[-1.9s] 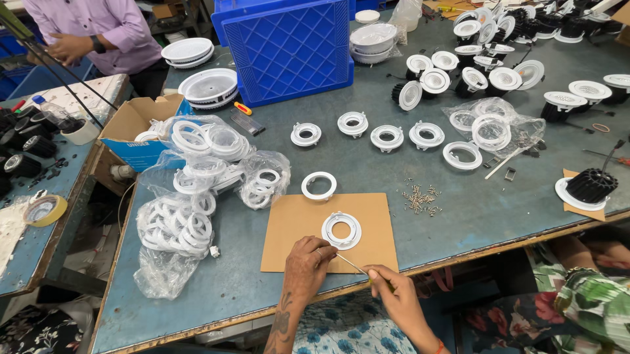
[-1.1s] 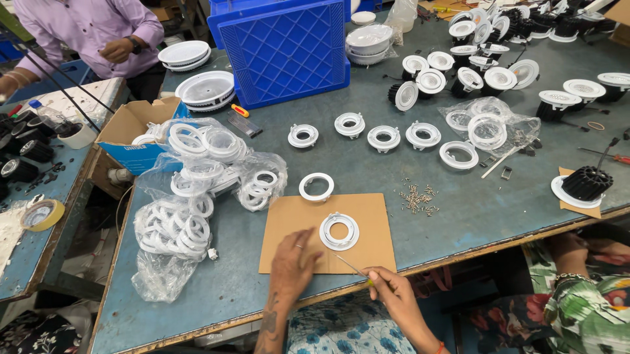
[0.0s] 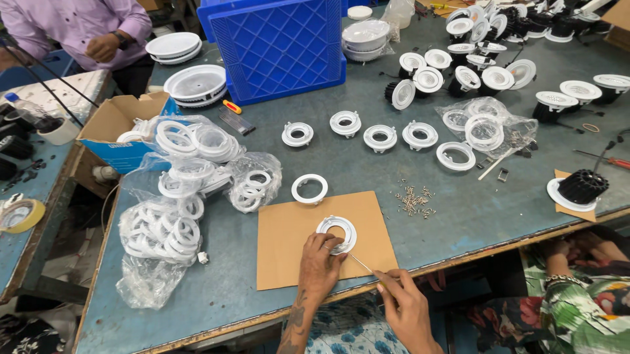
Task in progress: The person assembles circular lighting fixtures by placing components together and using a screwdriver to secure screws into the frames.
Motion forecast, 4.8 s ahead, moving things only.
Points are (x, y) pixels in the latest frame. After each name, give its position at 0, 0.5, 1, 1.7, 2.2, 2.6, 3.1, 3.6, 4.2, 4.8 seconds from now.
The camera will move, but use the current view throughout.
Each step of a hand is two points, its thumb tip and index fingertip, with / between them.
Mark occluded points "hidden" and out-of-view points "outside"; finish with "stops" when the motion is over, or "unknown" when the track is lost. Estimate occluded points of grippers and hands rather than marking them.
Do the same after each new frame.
right hand: (381, 286)/(377, 271) (375, 282)/(369, 267) (374, 285)/(366, 268) (370, 272)/(372, 267) (366, 276)/(371, 273) (369, 277)/(370, 270) (367, 278)/(369, 271) (371, 279)/(370, 270) (363, 279)/(369, 271) (375, 285)/(367, 276)

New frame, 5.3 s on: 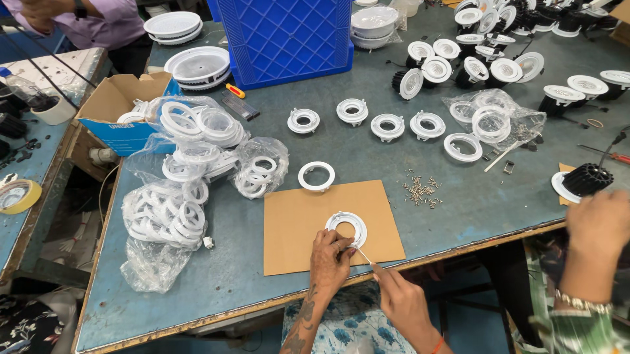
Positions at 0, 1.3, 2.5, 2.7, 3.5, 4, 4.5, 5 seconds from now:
yellow-handled screwdriver: (377, 269) (384, 273) (378, 274) (383, 276) (388, 276) (383, 273) (385, 273) (384, 279)
right hand: (379, 281)/(375, 266) (383, 276)/(384, 267) (383, 286)/(377, 269) (385, 276)/(378, 271) (382, 279)/(384, 272) (385, 274)/(388, 270) (386, 274)/(379, 267) (381, 283)/(380, 267)

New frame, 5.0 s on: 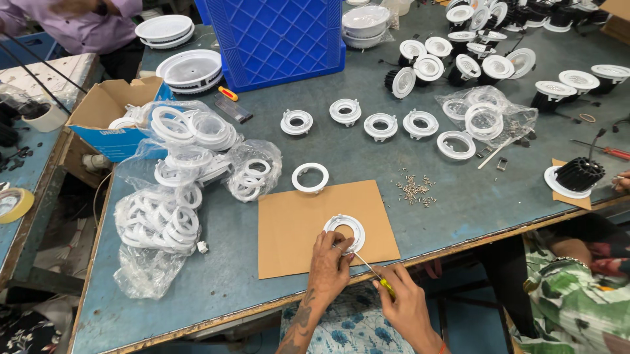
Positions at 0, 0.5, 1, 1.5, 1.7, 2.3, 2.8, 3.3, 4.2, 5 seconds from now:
yellow-handled screwdriver: (379, 278) (387, 280) (398, 270) (398, 231) (387, 209) (398, 202) stops
white circular light fixture frame: (344, 234) (345, 233) (345, 233) (344, 234) (344, 232) (344, 229) (347, 229) (347, 230) (343, 229) (343, 221)
left hand: (350, 255)/(353, 240) (351, 255)/(352, 240) (366, 259)/(364, 243) (336, 239)/(337, 225) (352, 249)/(327, 212) (356, 250)/(335, 204) (353, 250)/(344, 211) (353, 251)/(344, 212) (347, 249)/(342, 243) (343, 225)/(339, 228)
right hand: (377, 283)/(375, 266) (384, 283)/(384, 267) (395, 277)/(395, 260) (403, 240)/(403, 222) (393, 221)/(387, 203) (353, 222)/(352, 206) (354, 221)/(353, 207) (354, 223)/(354, 206) (357, 229)/(349, 214) (354, 227)/(356, 223)

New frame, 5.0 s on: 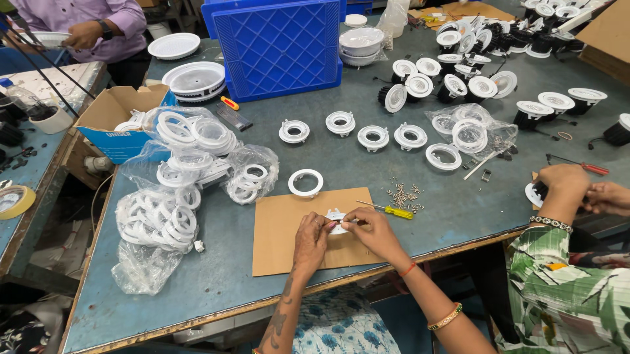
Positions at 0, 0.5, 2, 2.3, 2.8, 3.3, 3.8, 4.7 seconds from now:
yellow-handled screwdriver: (387, 209) (387, 209) (380, 207) (389, 208) (439, 215) (430, 214) (425, 214) (424, 218)
left hand: (334, 224)/(330, 227) (335, 221)/(334, 221) (336, 244)/(336, 242) (336, 239)/(332, 225) (395, 200)/(399, 196) (413, 204)/(414, 200) (415, 207)/(413, 208) (416, 204)/(416, 203)
right hand: (344, 225)/(346, 222) (343, 222)/(344, 219) (388, 212)/(388, 205) (403, 209)/(402, 203) (456, 214)/(451, 201) (449, 209)/(441, 199) (444, 207)/(436, 197) (430, 204)/(425, 198)

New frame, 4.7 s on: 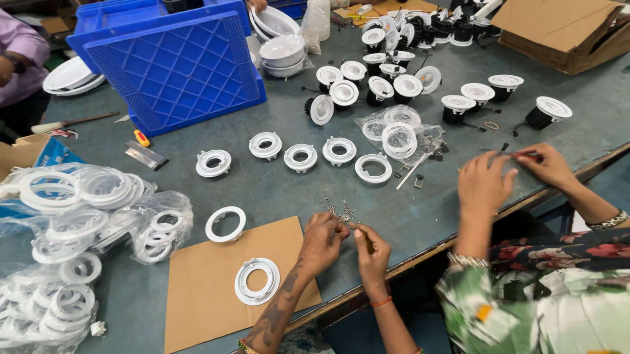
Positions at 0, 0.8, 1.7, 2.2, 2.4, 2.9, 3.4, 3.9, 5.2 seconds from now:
yellow-handled screwdriver: (365, 237) (357, 234) (303, 292) (303, 301) (302, 304) (312, 306) (370, 296) (366, 299) (303, 321)
small metal screw: hidden hidden (287, 264) (286, 272) (287, 275) (289, 279) (349, 255) (341, 261) (276, 298)
left hand: (344, 234)/(345, 232) (340, 229)/(343, 232) (284, 260)/(290, 258) (275, 272)/(283, 271) (278, 272)/(285, 272) (281, 278)/(285, 275) (260, 350)/(261, 342) outside (265, 299)/(267, 284)
right hand: (357, 232)/(353, 224) (346, 232)/(347, 227) (306, 303)/(301, 282) (309, 310)/(300, 288) (307, 314)/(298, 290) (317, 307)/(303, 291) (375, 290)/(361, 274) (373, 296)/(354, 282) (302, 327)/(298, 310)

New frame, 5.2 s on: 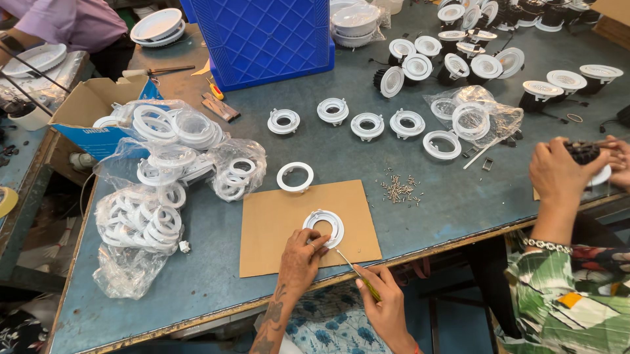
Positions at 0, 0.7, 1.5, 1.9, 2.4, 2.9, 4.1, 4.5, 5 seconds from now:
yellow-handled screwdriver: (360, 275) (357, 273) (351, 279) (356, 281) (360, 279) (360, 287) (360, 281) (357, 289) (360, 288)
left hand: (325, 250)/(329, 237) (329, 251)/(335, 241) (327, 255)/(335, 244) (328, 255)/(335, 244) (329, 255)/(336, 245) stops
right hand: (360, 280)/(356, 265) (358, 282)/(354, 263) (351, 284)/(353, 277) (359, 280)/(357, 284) (363, 284)/(364, 280) (356, 293)/(362, 283) (359, 285)/(361, 279) (365, 285)/(356, 292) (362, 281)/(353, 286)

